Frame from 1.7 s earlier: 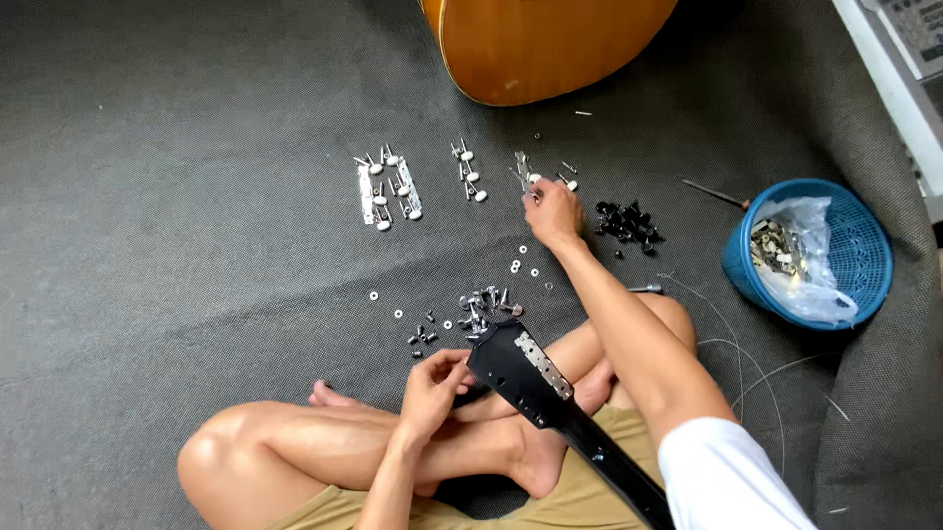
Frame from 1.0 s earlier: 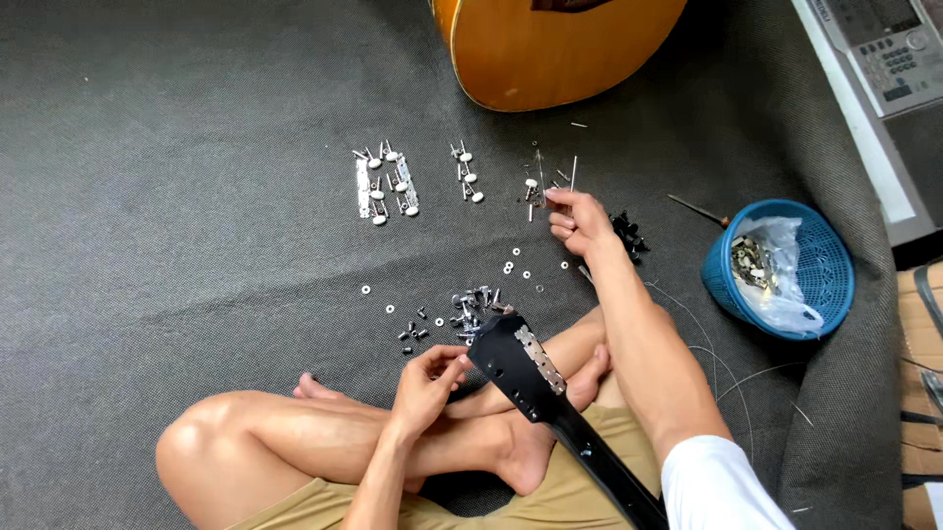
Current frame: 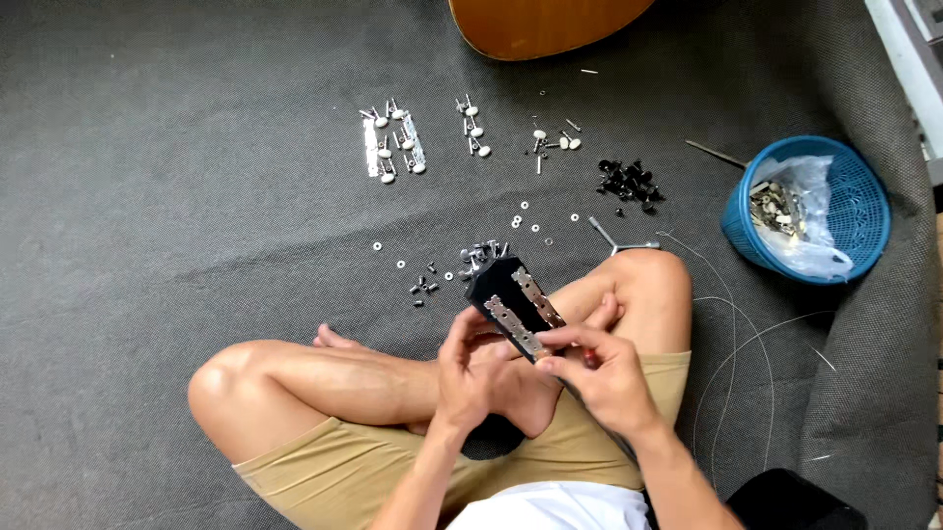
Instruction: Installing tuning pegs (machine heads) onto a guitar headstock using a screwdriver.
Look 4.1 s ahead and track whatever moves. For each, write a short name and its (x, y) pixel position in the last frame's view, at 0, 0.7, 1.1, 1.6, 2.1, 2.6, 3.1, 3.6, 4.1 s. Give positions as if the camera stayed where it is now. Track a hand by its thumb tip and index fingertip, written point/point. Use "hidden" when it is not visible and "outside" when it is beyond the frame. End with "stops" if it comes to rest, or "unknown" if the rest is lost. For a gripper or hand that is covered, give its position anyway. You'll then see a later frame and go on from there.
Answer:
silver metal tuner mounting plate: (516, 328) (531, 401) (534, 384) (527, 398) (521, 411) (508, 341) (494, 310) stops
small red-handled screwdriver: (586, 355) (606, 194) (546, 116) (544, 87) (685, 225) (633, 310) (548, 337) (549, 330) (520, 314)
left hand: (500, 336)/(495, 306) (524, 363)/(524, 365) (529, 381)/(532, 372) (521, 372)/(525, 366) (521, 378)/(518, 375) (478, 322)/(474, 314) (484, 315)/(472, 299) (500, 319)/(478, 301) (503, 315)/(485, 303)
right hand: (538, 366)/(538, 337) (587, 199)/(585, 203) (542, 125)/(540, 131) (536, 121)/(539, 123) (637, 239)/(645, 227) (589, 307)/(590, 299) (504, 319)/(507, 319) (507, 315)/(504, 321) (505, 303)/(497, 312)

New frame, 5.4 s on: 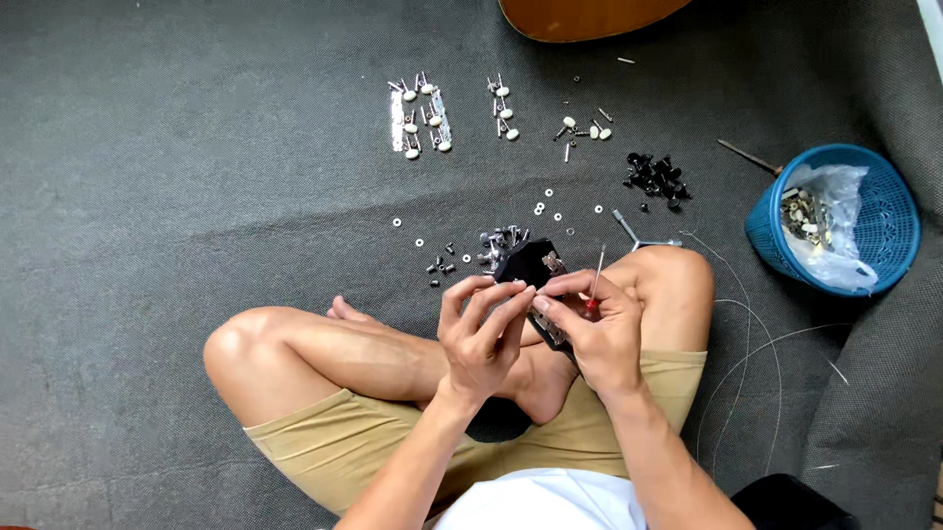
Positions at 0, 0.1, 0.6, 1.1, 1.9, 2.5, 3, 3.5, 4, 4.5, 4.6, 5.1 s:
silver metal tuner mounting plate: (547, 324) (550, 326) (529, 314) (503, 383) (486, 407) (471, 383) (464, 386) (476, 380) (487, 373) (521, 369) (530, 347) (544, 326)
small red-handled screwdriver: (594, 294) (595, 297) (618, 307) (592, 321) (547, 351) (512, 340) (508, 347) (520, 353) (553, 335) (587, 315) (588, 313) hidden
tiny metal screw: (535, 294) (537, 296) (539, 307) (542, 317) (519, 343) (488, 325) (484, 332) hidden hidden hidden hidden hidden
left hand: (523, 295)/(533, 294) (520, 296)/(535, 292) (505, 298)/(492, 270) (485, 346)/(492, 333) (510, 343)/(511, 342) (477, 320)/(481, 334) (478, 327)/(477, 338) (494, 331)/(495, 335) (491, 329)/(501, 304) (528, 348)/(528, 354) (531, 341)/(534, 340) (541, 314)/(530, 319)
right hand: (538, 298)/(547, 291) (539, 300)/(550, 292) (569, 309)/(572, 300) (544, 324)/(551, 312) (528, 344)/(527, 338) (544, 364)/(513, 328) (532, 371)/(510, 336) (533, 368)/(506, 332) (560, 349)/(539, 314) (600, 333)/(578, 302) (603, 330)/(579, 301) (604, 333)/(564, 307)

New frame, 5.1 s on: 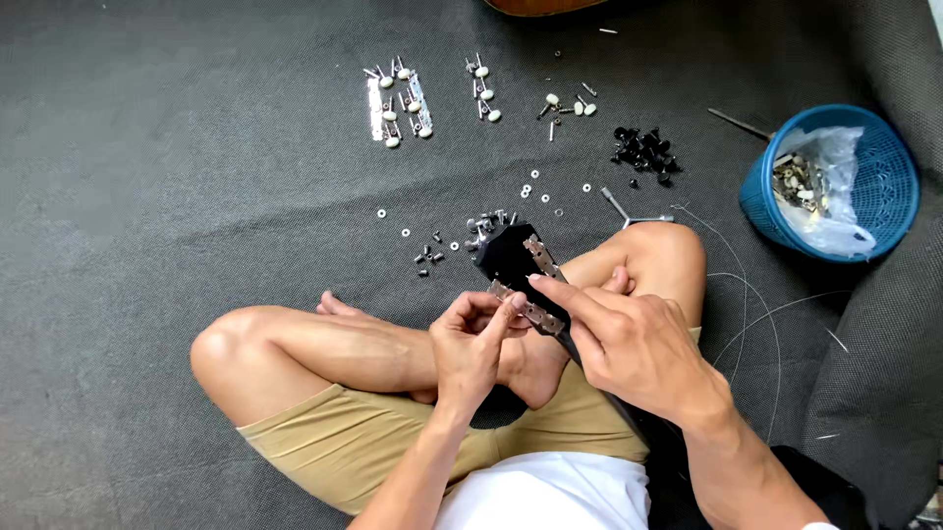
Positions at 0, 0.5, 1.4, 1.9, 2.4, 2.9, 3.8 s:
silver metal tuner mounting plate: (528, 309) (524, 301) (520, 301) (517, 300) (493, 280) (509, 304) (506, 308)
left hand: (524, 297)/(513, 303) (513, 288)/(499, 296) (505, 289)/(497, 294) (508, 287)/(496, 293) (498, 287)/(483, 289) (491, 281)/(498, 272) (492, 291)/(480, 275)
right hand: (585, 314)/(542, 290) (561, 312)/(512, 284) (546, 308)/(505, 286) (539, 299)/(525, 284) (542, 303)/(531, 300) (553, 317)/(523, 313) (526, 322)/(560, 311)

